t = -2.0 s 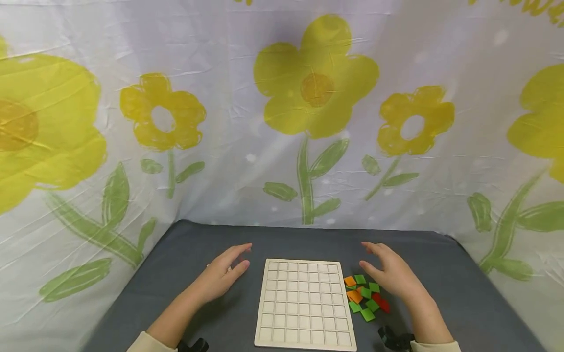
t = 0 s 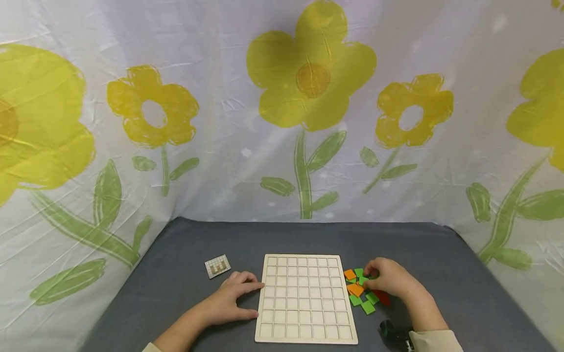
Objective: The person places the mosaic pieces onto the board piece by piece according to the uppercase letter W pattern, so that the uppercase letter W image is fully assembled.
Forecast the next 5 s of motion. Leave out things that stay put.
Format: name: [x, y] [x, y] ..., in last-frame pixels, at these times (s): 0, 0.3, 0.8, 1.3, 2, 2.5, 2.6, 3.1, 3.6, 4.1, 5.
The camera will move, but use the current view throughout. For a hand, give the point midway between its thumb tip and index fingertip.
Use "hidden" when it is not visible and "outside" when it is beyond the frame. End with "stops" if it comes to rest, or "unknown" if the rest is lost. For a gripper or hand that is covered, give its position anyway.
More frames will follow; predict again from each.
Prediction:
green square tile: [363, 282] [364, 281] [363, 280] [363, 271] [345, 266] [335, 267] [333, 267] [326, 275] [326, 281] stops
right hand: [355, 279] [356, 280] [357, 280] [356, 272] [339, 267] [330, 268] [328, 268] [322, 275] [322, 282] [320, 281] [328, 273]

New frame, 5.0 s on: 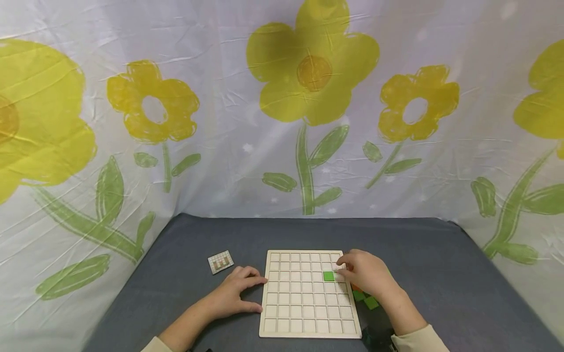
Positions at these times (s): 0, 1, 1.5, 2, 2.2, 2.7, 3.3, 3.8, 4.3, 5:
orange square tile: [352, 270] [352, 270] [353, 269] [354, 265] [356, 263] [350, 261] [332, 285] stops
right hand: [330, 268] [354, 259] [346, 267] [348, 266] [350, 263] [345, 262] [330, 282] [329, 286] [327, 285] [350, 263]

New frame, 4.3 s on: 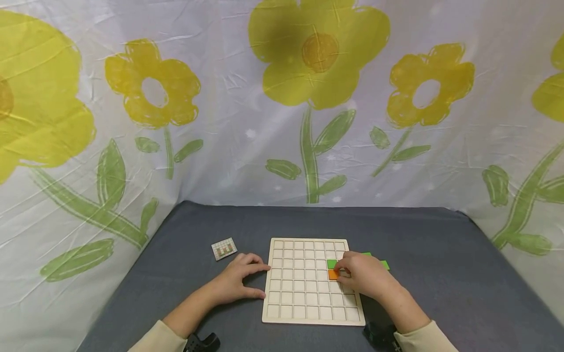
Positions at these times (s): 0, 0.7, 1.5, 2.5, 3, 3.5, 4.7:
green square tile: [385, 264] [384, 264] [382, 263] [373, 254] [351, 268] [337, 284] [334, 286]
right hand: [330, 274] [354, 252] [376, 262] [366, 256] [346, 270] [335, 283] [333, 283]

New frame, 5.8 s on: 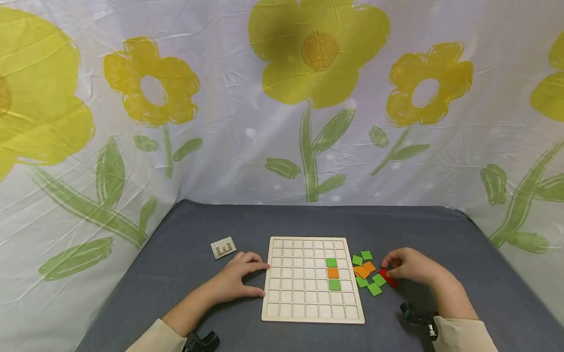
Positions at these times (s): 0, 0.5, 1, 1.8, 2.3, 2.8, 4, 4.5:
red quarter-circle tile: [383, 272] [383, 267] [384, 265] [373, 255] [353, 263] [339, 287] [336, 297] [335, 296]
right hand: [375, 270] [375, 265] [375, 267] [364, 259] [346, 267] [334, 290] stops

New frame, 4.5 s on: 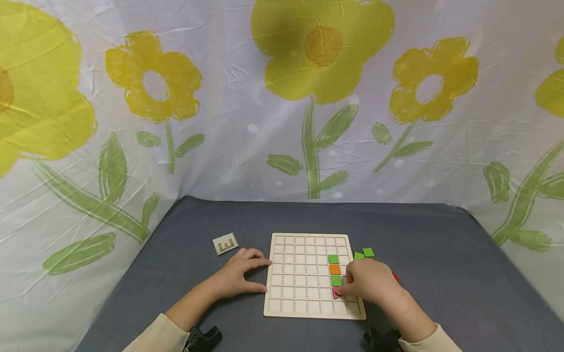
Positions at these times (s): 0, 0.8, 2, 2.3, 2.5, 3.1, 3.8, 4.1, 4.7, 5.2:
green square tile: [368, 252] [368, 252] [369, 253] [370, 253] [372, 251] [357, 250] [329, 278] [324, 292] stops
right hand: [337, 290] [340, 284] [362, 253] [364, 254] [366, 252] [350, 252] [325, 278] [320, 291] stops

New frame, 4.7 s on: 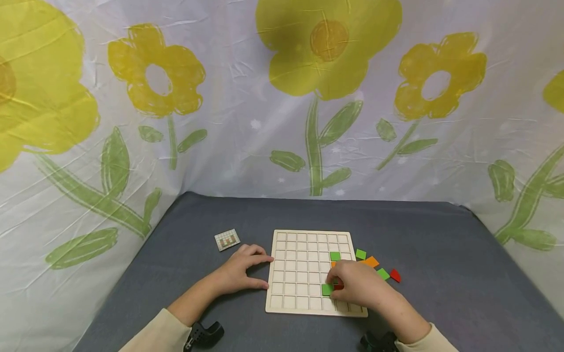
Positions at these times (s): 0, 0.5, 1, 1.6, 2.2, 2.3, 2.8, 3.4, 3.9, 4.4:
orange square tile: hidden hidden hidden [365, 266] [365, 267] [365, 267] [365, 257] [344, 255] [326, 268] [315, 287]
right hand: [322, 290] [324, 286] [346, 260] [360, 264] [357, 266] [358, 266] [359, 259] [340, 258] [324, 271] [310, 287]

